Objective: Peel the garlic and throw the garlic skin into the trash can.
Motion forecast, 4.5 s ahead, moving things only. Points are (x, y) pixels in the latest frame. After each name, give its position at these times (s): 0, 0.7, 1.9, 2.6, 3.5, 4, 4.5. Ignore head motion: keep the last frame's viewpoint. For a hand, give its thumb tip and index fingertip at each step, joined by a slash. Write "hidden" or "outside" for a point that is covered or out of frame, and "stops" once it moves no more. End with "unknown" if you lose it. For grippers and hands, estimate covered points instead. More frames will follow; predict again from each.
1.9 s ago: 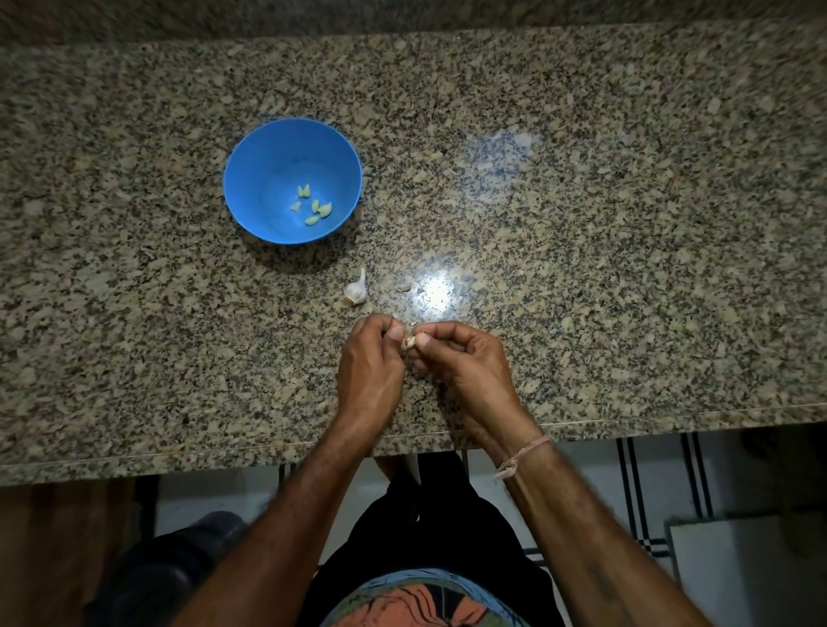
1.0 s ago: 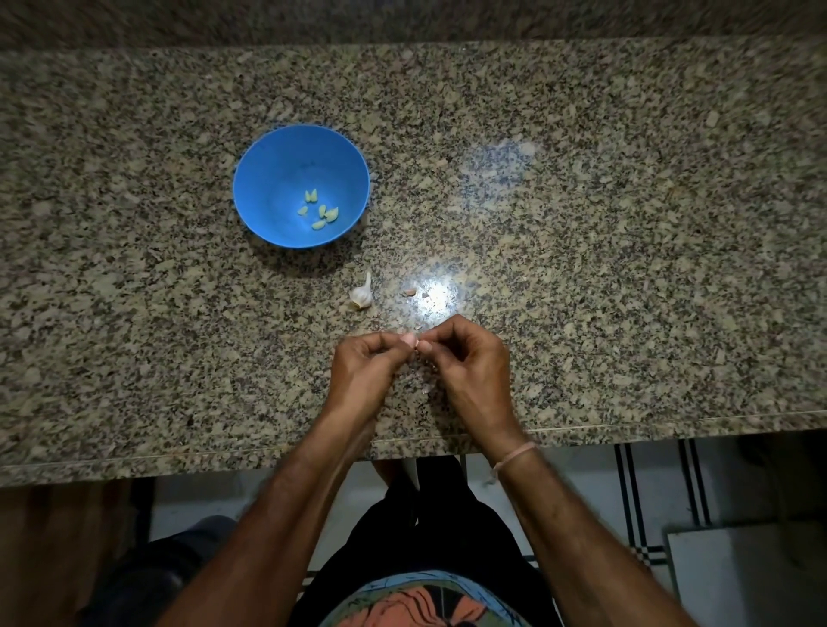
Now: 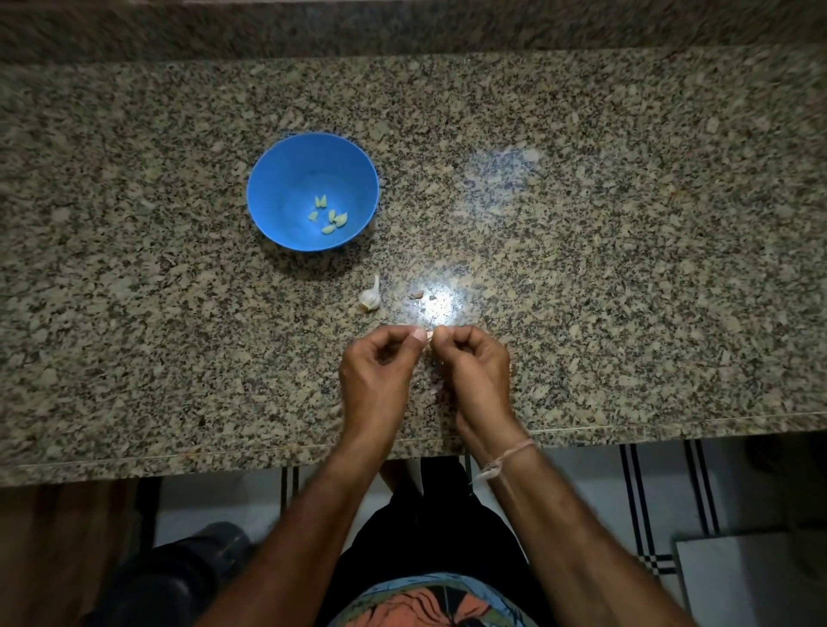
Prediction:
pale garlic clove: (429, 336) (420, 333) (417, 342) (420, 336) (418, 355) (416, 355) (421, 328)
left hand: (419, 331)/(420, 333) (412, 328)/(419, 338) (405, 331)/(404, 353) (412, 325)/(414, 347) (408, 340)/(418, 366) (410, 339)/(419, 365) (409, 321)/(422, 333)
right hand: (436, 334)/(435, 339) (428, 336)/(426, 329) (421, 341)/(421, 356) (420, 344)/(427, 338) (424, 359)/(425, 350) (424, 356)/(427, 365) (435, 325)/(433, 331)

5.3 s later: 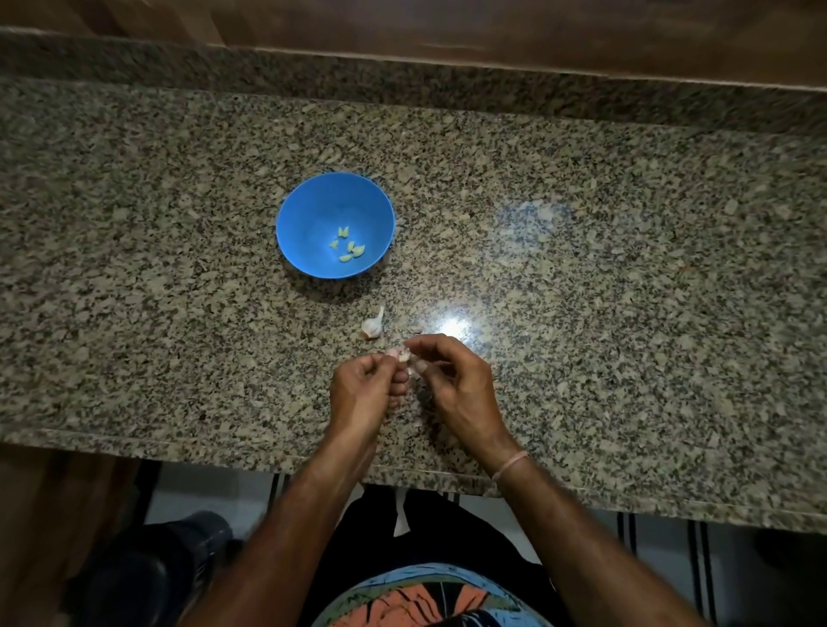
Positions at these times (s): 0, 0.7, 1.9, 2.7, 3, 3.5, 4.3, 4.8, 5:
pale garlic clove: (403, 356) (409, 362) (417, 370) (420, 366) (419, 365) (420, 365) (340, 358) stops
left hand: (392, 351)/(405, 366) (410, 362)/(404, 359) (415, 374)/(413, 373) (414, 369)/(412, 367) (414, 366)/(410, 365) (406, 365)/(413, 347) (340, 359)/(345, 347) (400, 383)/(391, 358) (402, 385)/(402, 349)
right hand: (426, 362)/(412, 344) (410, 362)/(417, 356) (421, 372)/(423, 369) (425, 373)/(422, 359) (427, 371)/(422, 360) (427, 375)/(423, 361) (433, 375)/(432, 356) (423, 402)/(429, 361) (427, 378)/(427, 345)

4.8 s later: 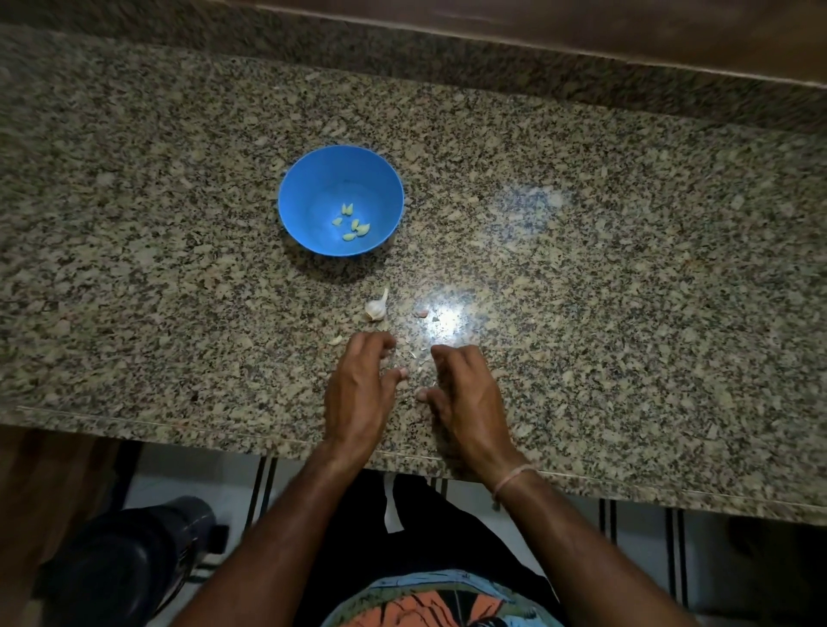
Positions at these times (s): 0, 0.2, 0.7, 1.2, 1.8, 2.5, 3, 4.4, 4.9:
bits of garlic skin: (417, 359) (417, 359) (425, 358) (402, 366) (395, 361) (287, 424) outside hidden hidden
left hand: (404, 367)/(395, 342) (405, 370)/(407, 333) (412, 355)/(411, 357) (358, 364)/(364, 370) (359, 369)/(362, 375) (243, 438)/(241, 448) outside (97, 597)/(89, 604) (82, 604)/(73, 617)
right hand: (428, 388)/(435, 346) (432, 363)/(433, 330) (447, 376)/(447, 342) (422, 369)/(424, 337) (402, 357)/(395, 361) (286, 415)/(281, 433) outside (116, 572)/(97, 582) (103, 580)/(92, 579)

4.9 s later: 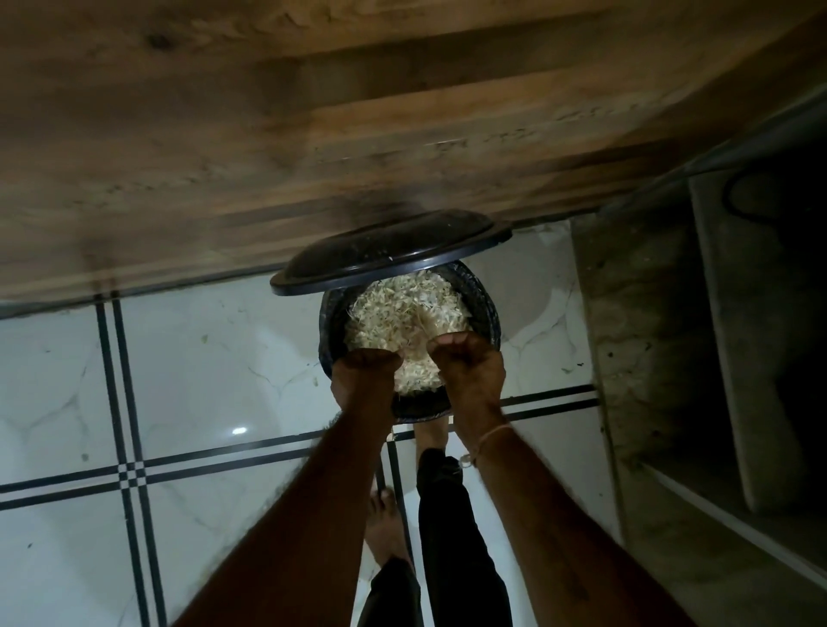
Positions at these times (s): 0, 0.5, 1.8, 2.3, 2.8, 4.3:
left hand: (405, 356)/(393, 359) (414, 360)/(425, 357) unknown
right hand: (437, 364)/(436, 350) (463, 354)/(456, 332) unknown

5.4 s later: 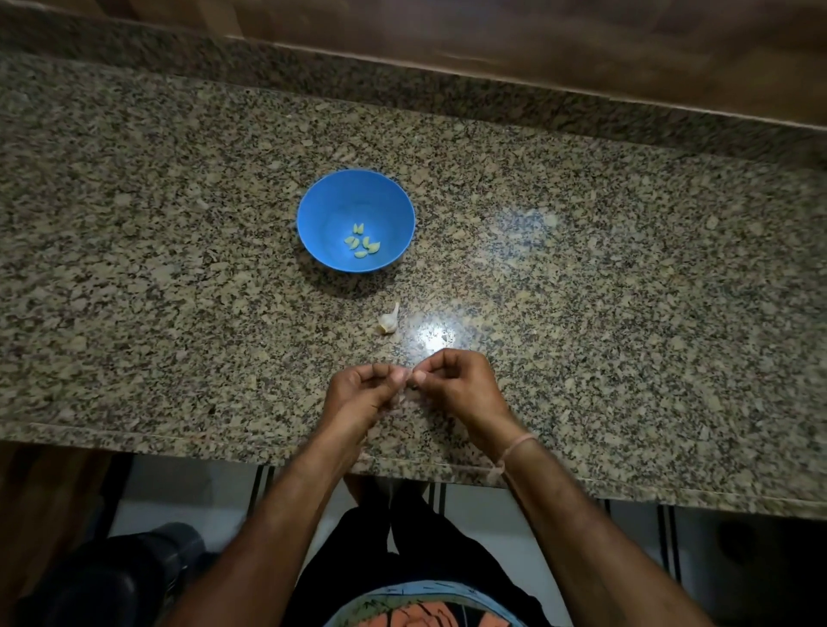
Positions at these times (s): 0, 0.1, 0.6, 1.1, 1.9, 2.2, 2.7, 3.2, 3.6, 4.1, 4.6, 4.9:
left hand: (408, 374)/(405, 372) (394, 374)/(381, 357) (391, 391)/(374, 349) (389, 390)/(374, 353) (393, 367)/(391, 358) (391, 368)/(392, 360) (390, 377)/(387, 368) (397, 377)/(399, 370) (397, 373)/(395, 371) (401, 376)/(400, 376) (408, 363)/(411, 359) (412, 366)/(413, 365)
right hand: (416, 376)/(420, 375) (417, 374)/(420, 375) (430, 371)/(419, 374) (428, 374)/(417, 378) (401, 368)/(402, 367) (402, 371)/(404, 371) (401, 379)/(401, 378) (410, 379)/(411, 380) (410, 380)/(408, 380) (419, 370)/(411, 374) stops

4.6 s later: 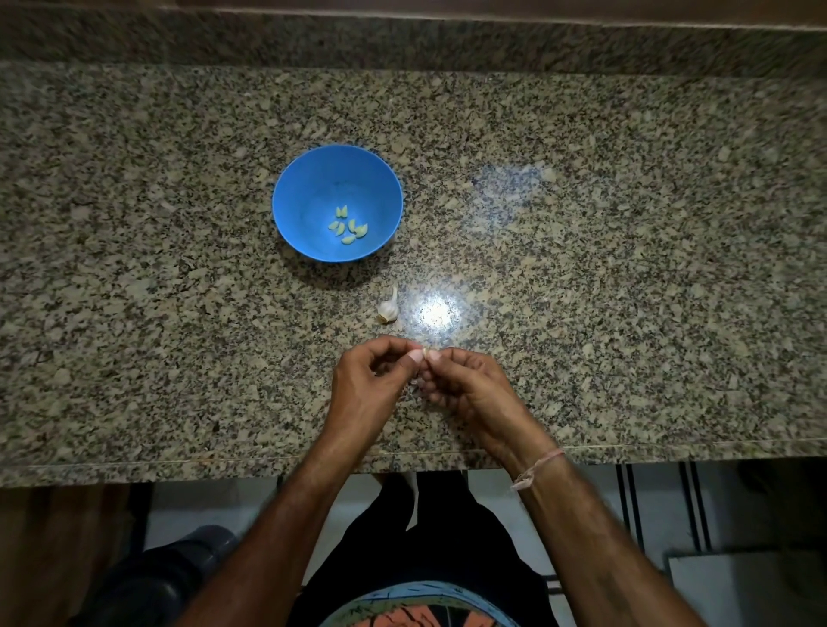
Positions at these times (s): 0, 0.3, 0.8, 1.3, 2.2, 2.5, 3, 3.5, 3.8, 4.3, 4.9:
left hand: (416, 352)/(419, 348) (421, 355)/(421, 354) (420, 361)/(423, 358) (419, 362)/(419, 364) (425, 350)/(427, 348) (433, 349)/(429, 352) (430, 352)/(420, 361) (425, 346)/(420, 356) (417, 343)/(420, 359) (424, 343)/(421, 361) (431, 344)/(422, 362)
right hand: (427, 356)/(422, 368) (427, 352)/(420, 360) (429, 358)/(427, 360) (428, 356)/(423, 357) (432, 355)/(433, 353) (430, 352)/(431, 352) (431, 351)/(430, 365) (431, 347)/(429, 366) (426, 344)/(429, 362) (435, 336)/(438, 366) (434, 346)/(430, 367)

